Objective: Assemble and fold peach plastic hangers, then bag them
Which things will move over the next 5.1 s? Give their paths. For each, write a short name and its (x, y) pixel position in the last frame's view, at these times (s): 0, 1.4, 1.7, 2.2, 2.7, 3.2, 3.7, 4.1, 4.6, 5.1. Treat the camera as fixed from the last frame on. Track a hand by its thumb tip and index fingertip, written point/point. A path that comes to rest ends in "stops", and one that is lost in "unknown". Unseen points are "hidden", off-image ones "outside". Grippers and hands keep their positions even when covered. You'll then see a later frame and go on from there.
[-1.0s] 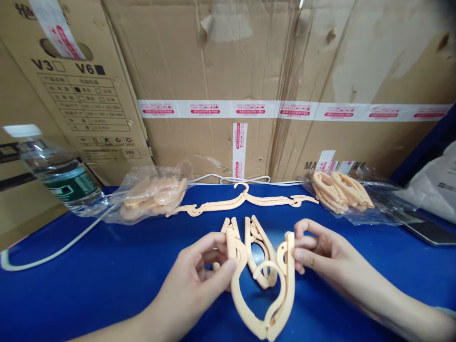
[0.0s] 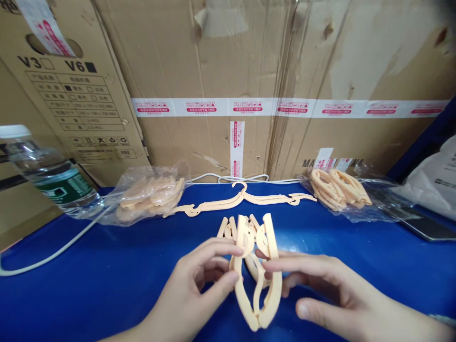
peach folding hanger: (227, 233) (221, 240) stops
peach folding hanger: (253, 230) (251, 243) stops
peach folding hanger: (257, 273) (282, 248) (280, 247) stops
left hand: (239, 273)/(247, 259) (245, 340)/(265, 276) (243, 331)/(262, 269) (242, 331)/(260, 271) (211, 268)/(225, 251) (214, 266)/(224, 254) (217, 266)/(225, 261) (212, 248)/(211, 243) (212, 242)/(207, 244) (212, 243)/(210, 247)
right hand: (299, 312)/(272, 270) (289, 289)/(269, 237) (285, 286)/(270, 235) (284, 276)/(272, 234) (293, 264)/(278, 226) (294, 263)/(277, 232) (292, 268)/(277, 234) (294, 253)/(278, 226) (293, 246)/(279, 229) (293, 246)/(280, 230)

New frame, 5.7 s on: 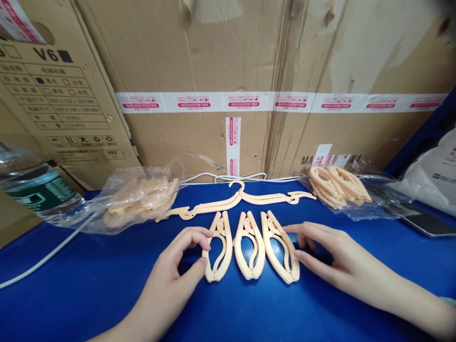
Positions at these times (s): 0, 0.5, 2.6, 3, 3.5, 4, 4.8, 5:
peach folding hanger: (241, 194) (241, 194) hidden (248, 213) (252, 222) (247, 213) (260, 286) (259, 289)
left hand: (208, 253)/(206, 254) (207, 255)/(207, 256) (191, 242)/(184, 213) (211, 252)/(207, 216) (209, 238)/(210, 236) (207, 235)/(210, 238) (229, 246)/(222, 239) (239, 261)/(232, 255)

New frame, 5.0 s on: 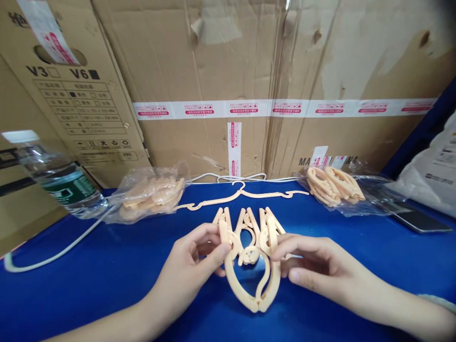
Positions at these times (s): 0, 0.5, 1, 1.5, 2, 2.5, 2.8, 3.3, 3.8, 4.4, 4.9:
peach folding hanger: (247, 234) (247, 234) (247, 234) (247, 234) (247, 234) (245, 232) (245, 233) (244, 231) (241, 224) stops
peach folding hanger: (274, 225) (274, 225) (274, 225) (274, 225) (274, 225) (274, 225) (273, 236) (271, 237) (267, 230) stops
peach folding hanger: (253, 266) (253, 267) (258, 270) (256, 272) (304, 227) (298, 234) (297, 234) (292, 227) (287, 220) stops
left hand: (236, 242)/(231, 240) (236, 252)/(219, 244) (242, 264)/(242, 255) (241, 279)/(250, 251) (223, 263)/(230, 248) (232, 299)/(253, 259) (237, 309)/(253, 256) (236, 307)/(252, 254) (238, 295)/(248, 244) (230, 289)/(248, 263) (233, 288)/(245, 267)
right hand: (284, 273)/(274, 263) (286, 292)/(260, 257) (290, 301)/(259, 258) (296, 317)/(261, 267) (301, 224)/(287, 215) (303, 255)/(286, 219) (296, 277)/(277, 223) (283, 299)/(270, 242) (275, 273)/(266, 228) (285, 272)/(264, 251) (284, 268)/(264, 252)

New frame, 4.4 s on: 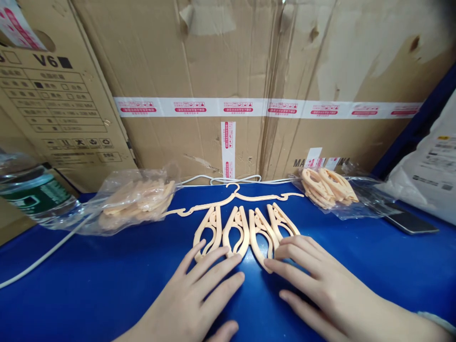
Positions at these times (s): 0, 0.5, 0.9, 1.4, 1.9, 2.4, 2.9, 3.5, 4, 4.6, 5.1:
peach folding hanger: (236, 195) (236, 195) (236, 195) (236, 195) (236, 195) (236, 195) (236, 195) (243, 176) (251, 198) (240, 210) (248, 224)
left hand: (224, 308)/(244, 276) (228, 307)/(241, 281) (235, 311)/(245, 287) (239, 312)/(247, 310) (238, 309)/(247, 311) (239, 314)/(249, 310) (231, 327)/(251, 309) (205, 267)/(215, 248) (192, 226)/(181, 206) (197, 231)/(201, 221) (201, 233)/(202, 230)
right hand: (284, 287)/(262, 263) (283, 281)/(261, 263) (280, 274)/(256, 254) (288, 307)/(270, 304) (288, 304)/(270, 303) (297, 261)/(271, 243) (276, 195)/(267, 193) (288, 187)/(290, 186) (307, 221)/(300, 217) (305, 230)/(287, 221) (328, 225)/(303, 214)

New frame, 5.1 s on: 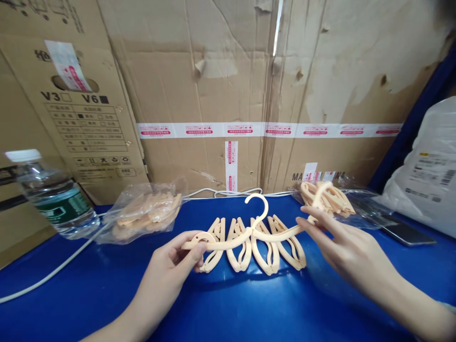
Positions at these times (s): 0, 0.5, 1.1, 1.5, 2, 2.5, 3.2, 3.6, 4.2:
peach folding hanger: (289, 245) (289, 245) (289, 245) (289, 245) (289, 245) (289, 245) (289, 245) (289, 245) (282, 234)
peach folding hanger: (251, 232) (245, 225) (245, 310) (250, 309) (257, 301) (259, 308) (317, 236) (308, 236) (308, 235)
left hand: (210, 240)/(209, 238) (205, 235)/(203, 229) (235, 264)/(229, 256) (235, 275)/(228, 286) (242, 286)/(243, 291) (243, 294)/(249, 301) (220, 289)/(236, 281) (224, 290)/(239, 274) (244, 322)/(243, 259)
right hand: (323, 233)/(301, 224) (299, 232)/(290, 221) (280, 288)/(268, 291) (283, 313)/(256, 287) (283, 313)/(260, 294) (291, 330)/(256, 290) (302, 220)/(295, 221) (300, 250)/(292, 220) (280, 302)/(266, 243)

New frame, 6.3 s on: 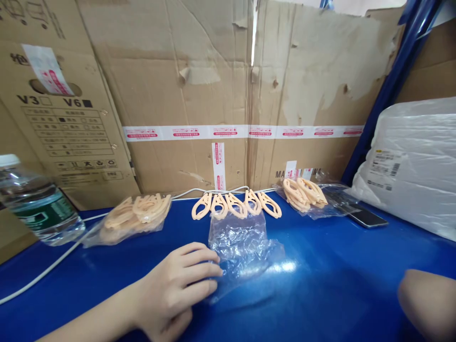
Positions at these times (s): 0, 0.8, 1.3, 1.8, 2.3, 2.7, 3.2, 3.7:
peach folding hanger: (270, 204) (270, 204) (270, 204) (270, 204) (276, 208) (276, 209) (288, 224) (279, 310)
empty clear plastic bag: (242, 249) (245, 258) (237, 267) (247, 270) (252, 273) stops
left hand: (197, 304)/(222, 298) (217, 300)/(245, 280) (217, 310)/(242, 287) (217, 309)/(244, 283) (215, 304)/(244, 281) (216, 303)/(246, 284) (218, 303)/(246, 284) (219, 306)/(247, 280)

